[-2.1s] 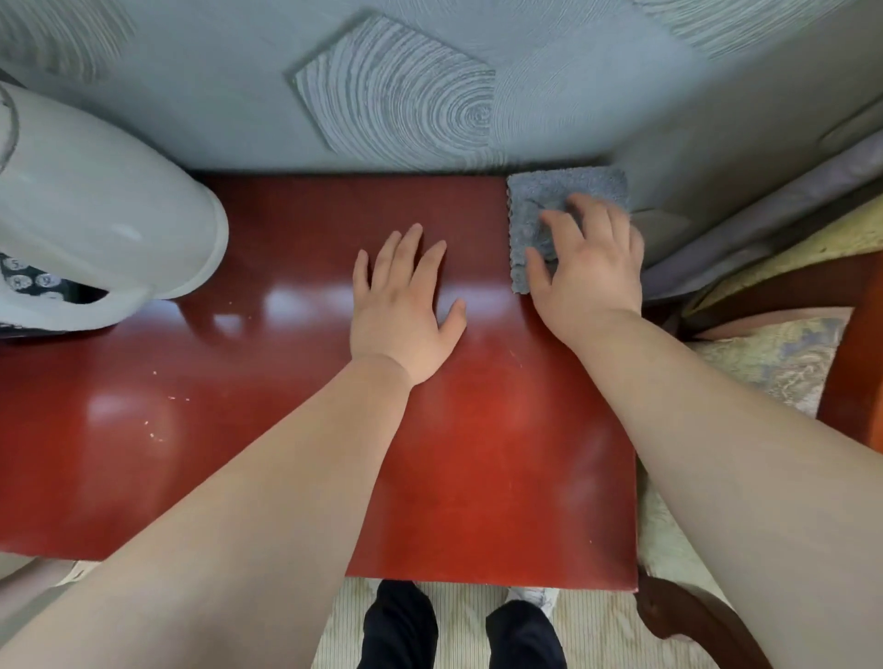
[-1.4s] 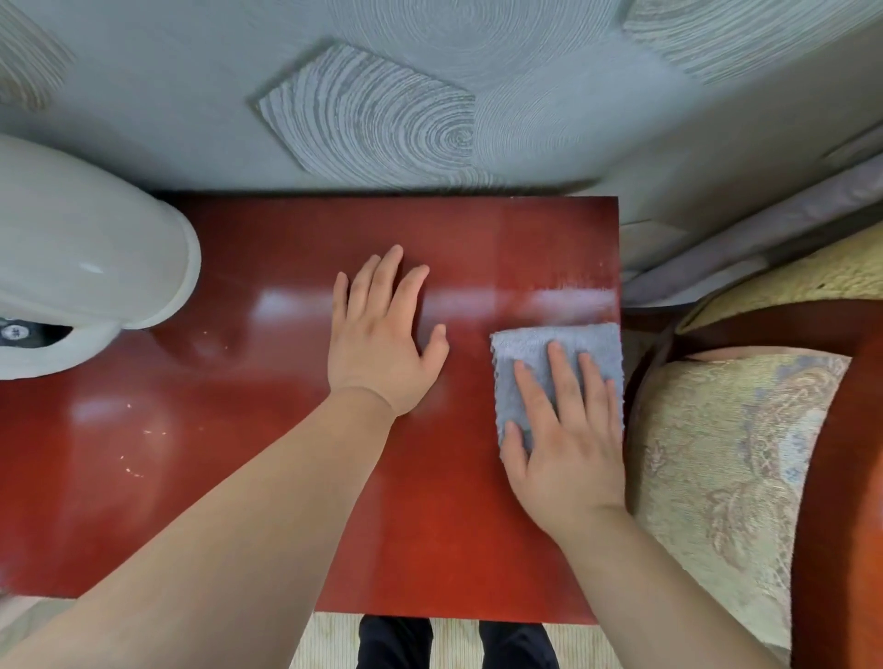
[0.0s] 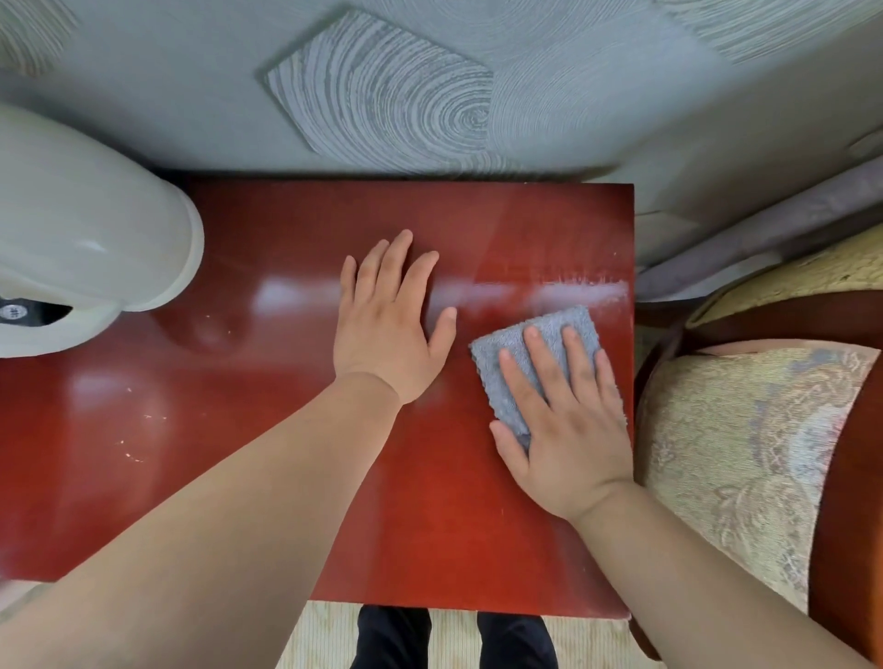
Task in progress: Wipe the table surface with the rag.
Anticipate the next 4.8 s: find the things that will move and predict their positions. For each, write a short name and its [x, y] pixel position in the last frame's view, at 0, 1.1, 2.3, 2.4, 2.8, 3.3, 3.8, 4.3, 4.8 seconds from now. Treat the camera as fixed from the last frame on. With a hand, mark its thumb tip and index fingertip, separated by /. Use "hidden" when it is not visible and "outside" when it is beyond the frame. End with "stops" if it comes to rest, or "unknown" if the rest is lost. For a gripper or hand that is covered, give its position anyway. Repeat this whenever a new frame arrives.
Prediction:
gray-blue cleaning rag: [546, 378] [547, 358] [502, 493] [446, 558] [465, 449] [461, 424] [385, 542] [381, 538] [400, 431]
left hand: [442, 305]/[425, 255] [414, 459]/[399, 396] [409, 462]/[402, 402] [398, 466]/[399, 408] [308, 464]/[285, 408] [304, 464]/[282, 406] [303, 464]/[283, 406] [305, 467]/[283, 408] [334, 365]/[309, 305]
right hand: [503, 417]/[514, 351] [508, 366]/[511, 304] [463, 492]/[480, 423] [430, 575]/[417, 507] [424, 446]/[451, 380] [436, 437]/[440, 370] [393, 562]/[366, 504] [380, 562]/[359, 496] [381, 452]/[379, 385]

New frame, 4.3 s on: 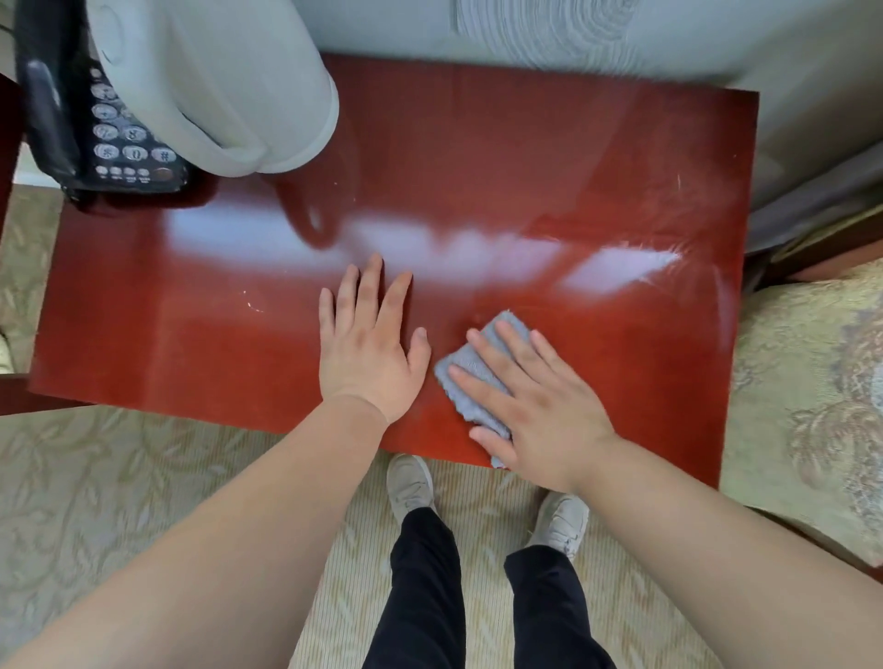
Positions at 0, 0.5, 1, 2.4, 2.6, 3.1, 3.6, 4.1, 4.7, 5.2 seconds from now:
gray-blue cleaning rag: [498, 382] [522, 292] [557, 215] [508, 198] [553, 114] [503, 187] [493, 157] [386, 140] [374, 168] [388, 212]
left hand: [414, 330]/[396, 276] [451, 237]/[431, 180] [451, 237]/[432, 179] [450, 239]/[429, 188] [452, 237]/[432, 184] [454, 238]/[418, 184] [367, 236]/[342, 192] [335, 237]/[307, 184] stops
right hand: [478, 424]/[462, 363] [490, 320]/[492, 260] [510, 238]/[522, 181] [485, 236]/[473, 179] [512, 132]/[527, 82] [481, 215]/[483, 156] [461, 190]/[472, 133] [359, 190]/[366, 127] [357, 196]/[361, 141] [385, 234]/[368, 189]

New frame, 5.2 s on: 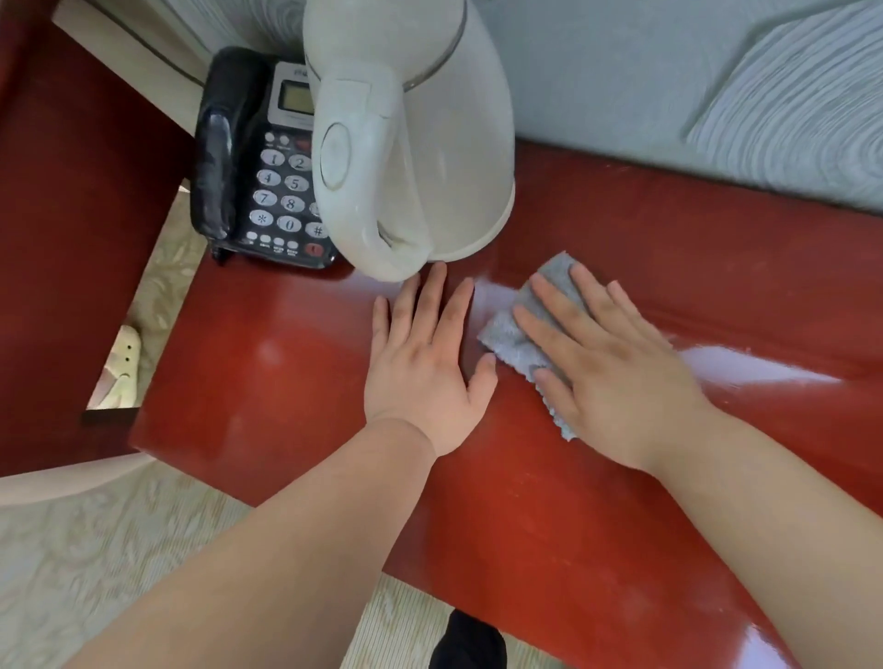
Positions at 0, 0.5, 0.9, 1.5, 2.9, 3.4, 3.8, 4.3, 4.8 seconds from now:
gray-blue cleaning rag: [555, 337] [579, 451] [609, 376] [624, 424] [542, 526] [461, 531] [482, 496] [509, 441] [461, 412]
left hand: [484, 352]/[458, 279] [477, 349]/[456, 281] [479, 351]/[457, 280] [445, 469]/[435, 397] [421, 488]/[422, 417] [358, 480]/[374, 419] [295, 432]/[289, 371] stops
right hand: [547, 363]/[533, 303] [541, 499]/[529, 423] [555, 409]/[568, 339] [566, 447]/[589, 377] [495, 570]/[508, 504] [402, 567]/[419, 494] [409, 501]/[459, 441] [451, 433]/[497, 378] [415, 435]/[435, 370]

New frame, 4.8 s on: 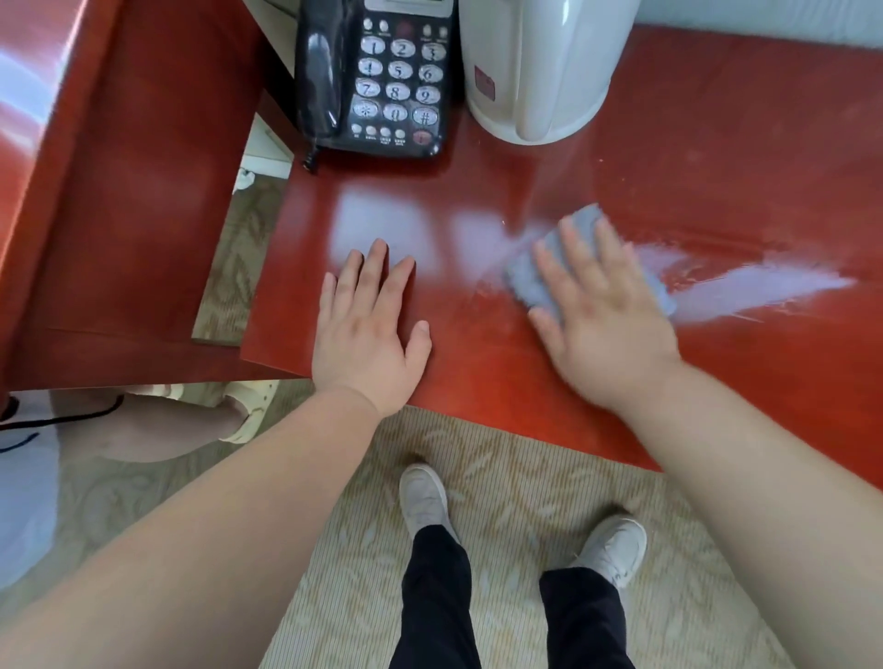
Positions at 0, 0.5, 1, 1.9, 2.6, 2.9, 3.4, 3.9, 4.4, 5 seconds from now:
gray-blue cleaning rag: [584, 277] [513, 271] [515, 238] [476, 259] [471, 301] [427, 236] [395, 227] [381, 250] [352, 242] [327, 289]
left hand: [417, 320]/[400, 259] [417, 321]/[399, 260] [417, 322]/[400, 259] [419, 321]/[395, 261] [423, 333]/[388, 269] [392, 331]/[362, 277] [331, 333]/[296, 263] [340, 345]/[300, 262] [339, 341]/[298, 265] [275, 367]/[235, 322]
right hand: [539, 306]/[548, 246] [480, 318]/[480, 245] [487, 277]/[488, 217] [446, 307]/[445, 237] [445, 337]/[437, 278] [394, 275]/[405, 212] [367, 259]/[378, 200] [356, 287]/[365, 231] [333, 284]/[336, 228] [305, 335]/[299, 267]

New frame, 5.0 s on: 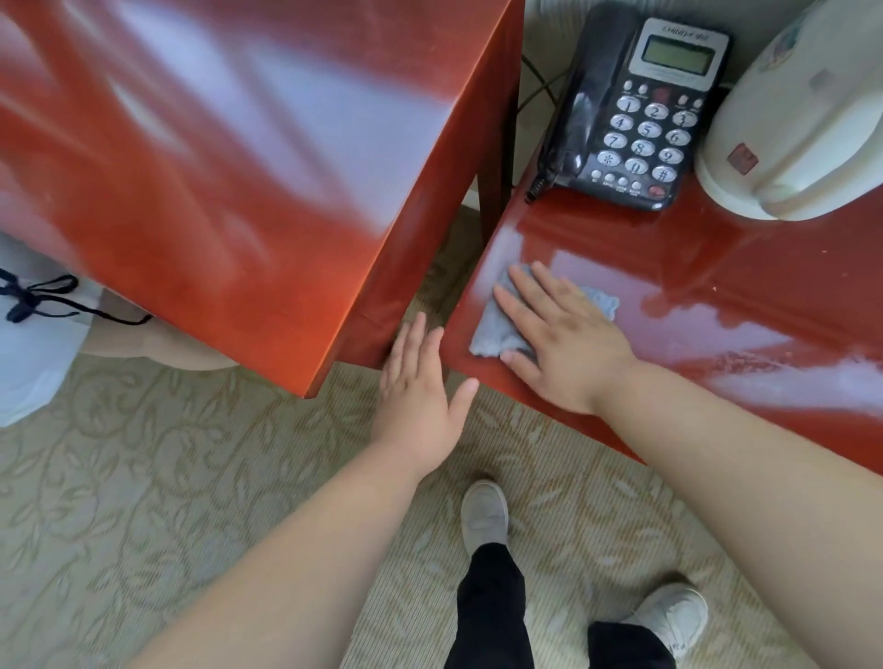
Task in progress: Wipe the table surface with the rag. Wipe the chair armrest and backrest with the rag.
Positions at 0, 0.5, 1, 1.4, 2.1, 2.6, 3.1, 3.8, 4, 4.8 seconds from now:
gray-blue cleaning rag: [534, 314] [519, 385] [704, 439] outside outside outside outside hidden outside outside
left hand: [469, 374]/[433, 324] [419, 391]/[425, 331] [615, 421]/[622, 372] [787, 489]/[802, 415] outside/[876, 446] outside outside outside outside outside
right hand: [506, 352]/[506, 288] [502, 421]/[479, 382] [656, 465]/[664, 408] outside outside outside outside unknown

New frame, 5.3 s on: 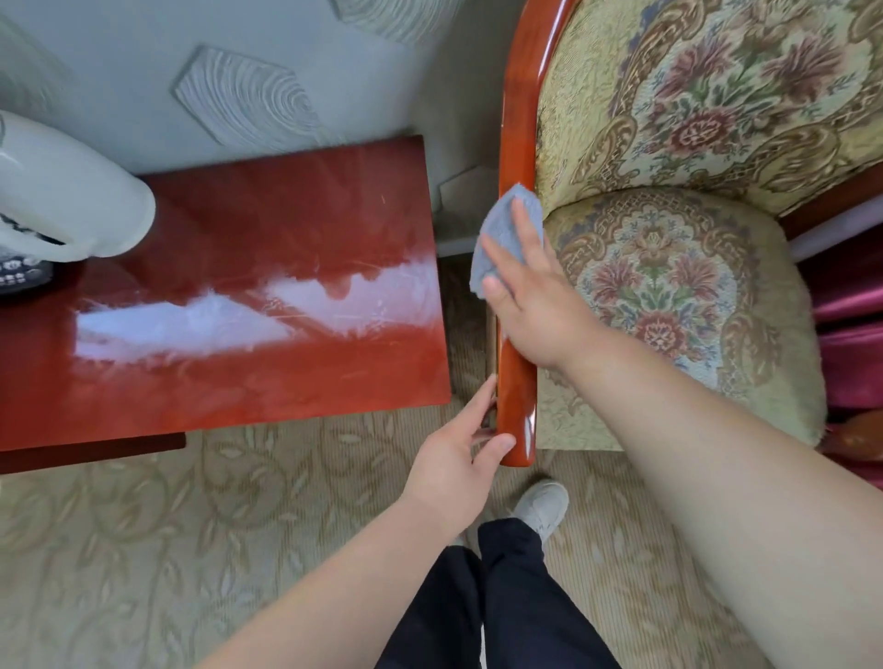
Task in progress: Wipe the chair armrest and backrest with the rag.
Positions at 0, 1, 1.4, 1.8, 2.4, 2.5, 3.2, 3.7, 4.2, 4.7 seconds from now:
gray-blue cleaning rag: [508, 243] [511, 433] [500, 310] [505, 287] [514, 67] [528, 10] [553, 0] outside outside outside
left hand: [505, 435]/[495, 372] [466, 444]/[495, 378] [481, 413]/[490, 375] [465, 326]/[485, 317] [549, 240]/[505, 194] [550, 237]/[504, 194] [559, 234]/[504, 186] [559, 9]/outside outside [594, 10]/outside
right hand: [484, 274]/[487, 239] [507, 490]/[499, 433] [498, 338]/[488, 295] [507, 318]/[493, 275] [521, 117]/[501, 58] [529, 65]/outside [533, 85]/outside outside outside outside

